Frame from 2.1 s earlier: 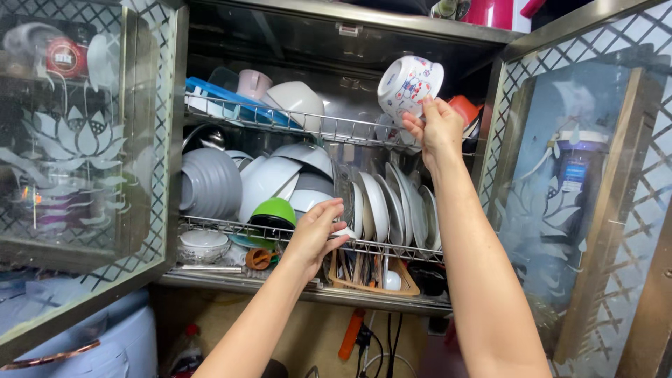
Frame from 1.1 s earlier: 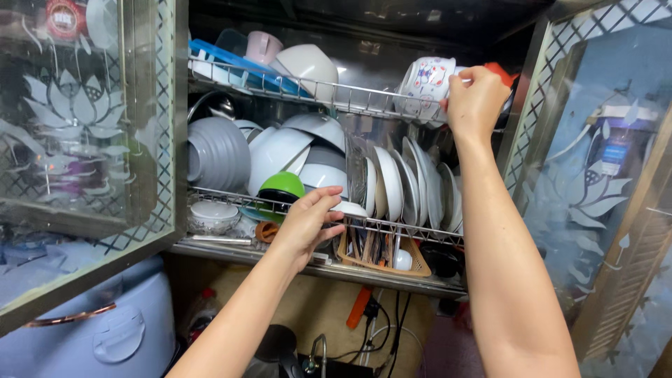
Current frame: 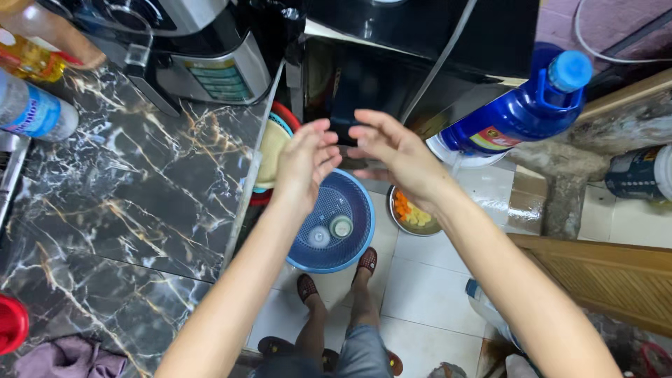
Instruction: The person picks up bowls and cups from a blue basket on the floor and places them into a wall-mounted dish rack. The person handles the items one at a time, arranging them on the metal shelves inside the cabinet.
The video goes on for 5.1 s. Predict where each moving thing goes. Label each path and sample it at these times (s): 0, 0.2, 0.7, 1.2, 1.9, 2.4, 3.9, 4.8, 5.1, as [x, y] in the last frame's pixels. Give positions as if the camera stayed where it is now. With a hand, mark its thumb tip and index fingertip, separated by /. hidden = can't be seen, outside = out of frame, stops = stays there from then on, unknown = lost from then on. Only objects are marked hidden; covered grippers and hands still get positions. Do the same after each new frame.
plain white bowl: [319, 236] [319, 236] [319, 236] [318, 235] [329, 238] [357, 226] [403, 195] hidden hidden
cream bowl with green band: [341, 226] [341, 226] [341, 226] [341, 226] [341, 226] [340, 222] [299, 208] hidden hidden
left hand: [319, 134]/[326, 123] [320, 188]/[326, 182] [322, 233]/[316, 224] [329, 247]/[321, 223] [327, 239]/[325, 232] [346, 226]/[328, 218] [283, 218]/[278, 204] unknown
right hand: [365, 139]/[358, 116] [354, 177]/[347, 169] [340, 232]/[337, 232] [339, 240]/[336, 240] [335, 239]/[329, 244] [362, 229]/[363, 221] [425, 231]/[437, 176] unknown

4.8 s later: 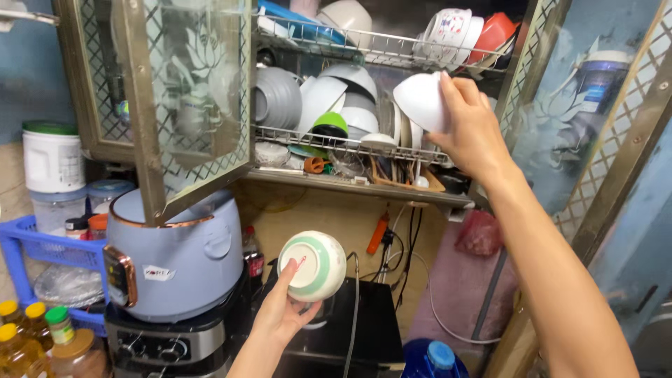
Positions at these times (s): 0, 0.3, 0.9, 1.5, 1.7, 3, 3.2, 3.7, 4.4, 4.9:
plain white bowl: [422, 101] [439, 36] [431, 16] [435, 31] [423, 34] [446, 16] [446, 16] hidden hidden hidden
cream bowl with green band: [312, 266] [334, 218] [353, 143] [354, 137] [356, 129] [416, 13] [418, 25] [424, 27] hidden hidden
left hand: [292, 265]/[301, 267] [316, 220]/[323, 222] [335, 137]/[343, 146] [337, 128]/[345, 142] [339, 122]/[347, 132] [357, 93]/[373, 105] [360, 98]/[376, 109] [345, 104]/[360, 112] [313, 174]/[326, 172] [295, 324]/[307, 319]
right hand: [431, 140]/[442, 77] [453, 56]/[443, 16] [425, 27]/[415, 19] [432, 41]/[415, 31] [427, 33]/[419, 20] [429, 12]/[422, 18] [429, 17]/[423, 27] [442, 17]/[448, 18] [342, 160]/[337, 153] [325, 318]/[317, 312]

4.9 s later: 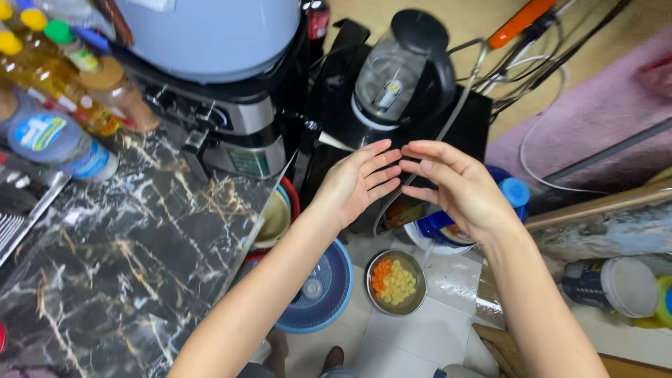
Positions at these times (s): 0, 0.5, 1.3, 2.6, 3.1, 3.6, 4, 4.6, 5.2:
small black bowl: hidden [298, 281] [292, 292] [325, 274] [327, 274] [333, 286] [348, 274] [418, 248] [520, 24]
white bowl with red rim marks: [312, 288] [312, 288] [312, 288] [314, 289] [316, 288] [301, 284] [313, 279] [337, 265] [308, 152]
left hand: [369, 148]/[387, 142] [315, 271]/[318, 267] [295, 301]/[289, 290] [301, 287]/[303, 292] [308, 285]/[310, 288] [294, 281]/[296, 279] [303, 278]/[304, 276] [314, 262]/[321, 248] [272, 137]/[297, 129]
right hand: [424, 163]/[411, 147] [355, 263]/[349, 260] [312, 298]/[310, 297] [324, 279]/[322, 277] [327, 278]/[324, 277] [336, 290]/[333, 291] [349, 279]/[355, 279] [422, 259]/[423, 241] [551, 44]/[537, 65]

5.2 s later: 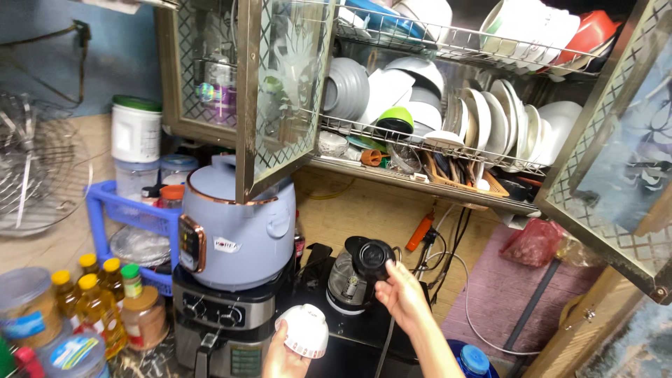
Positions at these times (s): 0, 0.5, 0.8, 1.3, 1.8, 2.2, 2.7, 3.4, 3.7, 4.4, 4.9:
small black bowl: [374, 259] [395, 158] [401, 143] [399, 136] [399, 119] [395, 119] [396, 116] [402, 125] [392, 123] [400, 127] [400, 127]
white bowl with red rim marks: [302, 330] [316, 306] [314, 276] [334, 281] [329, 279] [331, 279] [328, 278] [340, 278] [339, 283] [337, 288] [353, 258]
small lime green bowl: [396, 118] [396, 118] [396, 118] [396, 118] [401, 107] [401, 102] [399, 108] [403, 115] [394, 113] [401, 115] [401, 115]
left hand: [281, 322]/[295, 317] [293, 296]/[309, 296] [290, 271]/[303, 264] [308, 271]/[324, 270] [303, 270]/[318, 268] [306, 270]/[320, 269] [305, 267]/[319, 265] [314, 267]/[328, 264] [312, 272]/[325, 268] [306, 278]/[318, 275] [327, 247]/[343, 244]
right hand: [391, 262]/[391, 269] [405, 171]/[404, 169] [415, 152]/[411, 152] [409, 146]/[406, 146] [412, 114]/[412, 124] [395, 104]/[407, 97] [385, 122]/[402, 99] [406, 126]/[408, 102] [390, 128]/[396, 100] [380, 135]/[395, 95] [397, 144]/[408, 103]

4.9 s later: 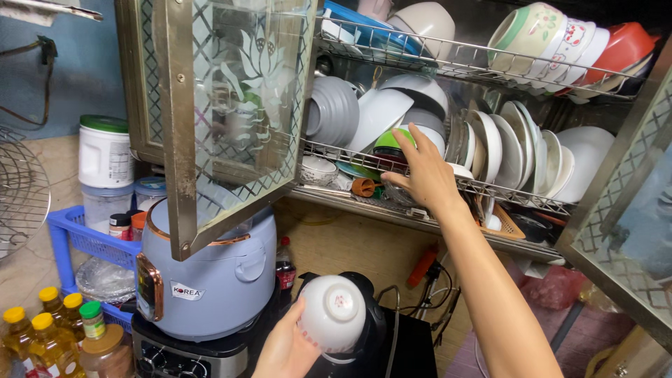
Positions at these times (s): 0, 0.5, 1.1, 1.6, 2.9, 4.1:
white bowl with red rim marks: [331, 313] [382, 244] [451, 126] outside [491, 31] [494, 35]
left hand: [299, 300]/[320, 293] [347, 228]/[366, 224] [386, 135]/[394, 134] [423, 187]/[417, 141] [415, 188]/[408, 148] [405, 200]/[402, 163]
right hand: [384, 178]/[396, 130] [420, 232]/[407, 238] [488, 144]/[483, 149] [526, 10]/[519, 13] [509, 26]/[512, 19] [509, 34]/[504, 36]

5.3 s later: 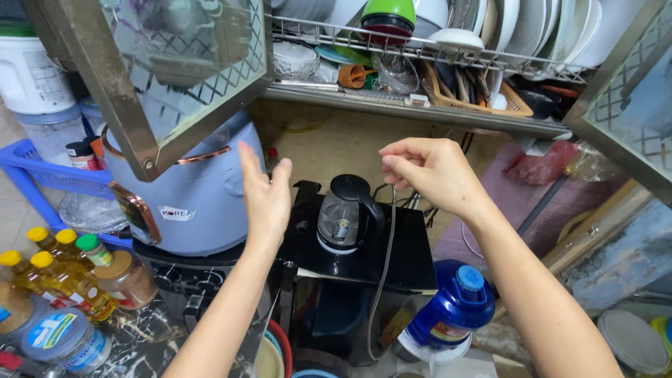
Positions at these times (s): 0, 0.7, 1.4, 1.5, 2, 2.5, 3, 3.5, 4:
left-hinged glass cabinet door with lotus pattern: [168, 63] [259, 150] [375, 36] [370, 40] [370, 40] [370, 40] hidden hidden hidden
right-hinged glass cabinet door with lotus pattern: [633, 94] [633, 94] [633, 94] outside [659, 29] [559, 63] hidden hidden hidden
left hand: [287, 157]/[239, 134] [299, 187]/[260, 156] [410, 178]/[385, 132] [415, 179]/[390, 133] [406, 193]/[382, 146] [386, 219]/[365, 174] [373, 256]/[352, 219] [413, 323]/[400, 297] [480, 361]/[472, 342]
right hand: [389, 159]/[382, 156] [455, 213]/[443, 204] [612, 196]/[635, 186] [619, 198]/[646, 190] [482, 191]/[521, 148] [398, 153]/[425, 108] [406, 188]/[430, 145] [450, 328]/[451, 307] outside/[539, 371]

